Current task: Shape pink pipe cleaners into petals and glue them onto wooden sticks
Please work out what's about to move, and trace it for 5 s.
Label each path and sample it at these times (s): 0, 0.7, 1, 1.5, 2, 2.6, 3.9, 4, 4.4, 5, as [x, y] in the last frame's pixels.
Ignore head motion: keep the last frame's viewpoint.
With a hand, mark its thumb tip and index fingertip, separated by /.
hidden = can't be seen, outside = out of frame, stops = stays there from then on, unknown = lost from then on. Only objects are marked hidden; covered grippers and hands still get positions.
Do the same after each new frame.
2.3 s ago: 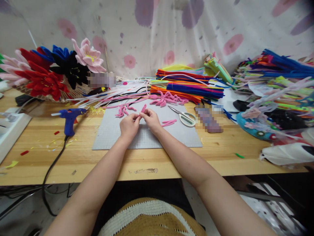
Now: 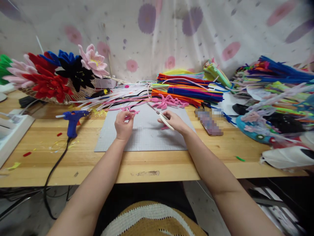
white-handled scissors: [162, 118] [166, 120] [167, 121] [165, 120] [165, 120] [164, 122] [166, 122] [169, 121] [180, 117] [184, 118]
folded pink pipe cleaner: [133, 113] [140, 121] [141, 121] [141, 121] [141, 121] [141, 123] [140, 123] [140, 122] [139, 121] [139, 124]
left hand: [135, 115]/[133, 117] [141, 122]/[140, 120] [141, 122]/[141, 121] [141, 122]/[141, 121] [140, 122]/[139, 120] [141, 124]/[138, 122] [142, 124]/[138, 122] [141, 124]/[138, 121] [142, 122]/[137, 117] [144, 125]/[140, 120]
right hand: [157, 121]/[161, 118] [167, 127]/[167, 126] [167, 127]/[166, 125] [166, 127]/[166, 125] [165, 127]/[167, 124] [164, 126]/[166, 126] [167, 130]/[167, 124] [170, 128]/[170, 123] [183, 120]/[184, 118] [142, 127]/[144, 128]

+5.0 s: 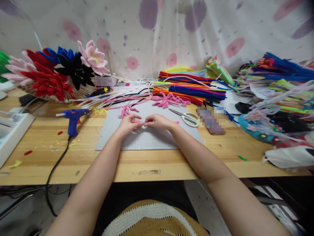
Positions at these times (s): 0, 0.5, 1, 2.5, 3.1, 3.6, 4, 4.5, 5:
left hand: [145, 123]/[141, 119] [144, 120]/[143, 118] [142, 116]/[139, 115] [148, 121]/[145, 123] [144, 129]/[143, 130] [144, 123]/[142, 125] [145, 123]/[142, 125] stops
right hand: [143, 126]/[145, 127] [142, 122]/[144, 123] [142, 124]/[141, 123] [146, 119]/[148, 122] [144, 127]/[148, 128] [145, 120]/[147, 125] [144, 121]/[148, 124] [144, 119]/[146, 122] [145, 119]/[147, 121]

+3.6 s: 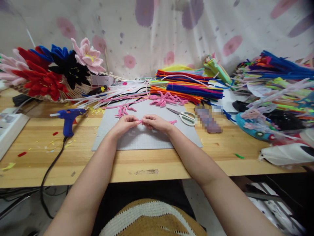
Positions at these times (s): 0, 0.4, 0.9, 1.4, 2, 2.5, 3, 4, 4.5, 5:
folded pink pipe cleaner: [140, 122] [140, 121] [139, 123] [140, 122] [141, 122] [141, 122] [142, 123] [143, 122] [137, 116] [138, 115]
left hand: [141, 123]/[139, 124] [142, 122]/[139, 124] [143, 121]/[140, 125] [143, 120]/[141, 124] [144, 119]/[144, 121] [144, 119]/[143, 121] [146, 121]/[145, 123] [146, 120]/[145, 123] [138, 112]/[137, 116] [142, 116]/[138, 116]
right hand: [142, 119]/[144, 125] [141, 120]/[145, 123] [141, 118]/[143, 122] [141, 118]/[144, 120] [144, 115]/[145, 118] [142, 116]/[144, 117] [144, 117]/[146, 119] [143, 114]/[146, 118] [136, 121]/[137, 123] [141, 116]/[141, 118]

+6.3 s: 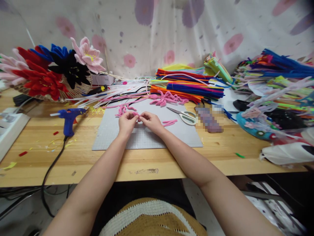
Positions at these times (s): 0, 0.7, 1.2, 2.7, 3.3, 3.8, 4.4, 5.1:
right hand: [140, 117]/[139, 120] [137, 121]/[139, 124] [138, 120]/[142, 125] [140, 118]/[141, 121] [136, 122]/[141, 125] [140, 120]/[143, 122] [146, 110]/[150, 114] [140, 122]/[142, 123]

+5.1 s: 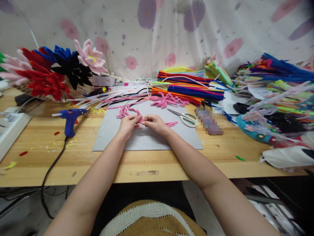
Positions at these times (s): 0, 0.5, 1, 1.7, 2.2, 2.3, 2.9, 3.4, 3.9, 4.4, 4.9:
left hand: [144, 115]/[141, 119] [144, 116]/[142, 120] [144, 117]/[144, 116] [142, 115]/[141, 114] [144, 117]/[141, 115] [144, 117]/[142, 115] [143, 116]/[141, 117] [143, 116]/[141, 116] [140, 114]/[138, 114] [142, 115]/[141, 115] [144, 122]/[142, 120]

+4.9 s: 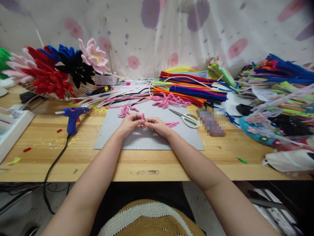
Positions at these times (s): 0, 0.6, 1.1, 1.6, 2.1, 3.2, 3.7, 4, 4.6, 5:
left hand: [146, 121]/[144, 120] [143, 112]/[143, 115] [147, 119]/[145, 116] [146, 122]/[144, 117] [144, 120]/[145, 113] [145, 119]/[146, 116] [144, 116]/[144, 114] [147, 117]/[143, 118] [139, 115]/[136, 120] [144, 115]/[143, 120]

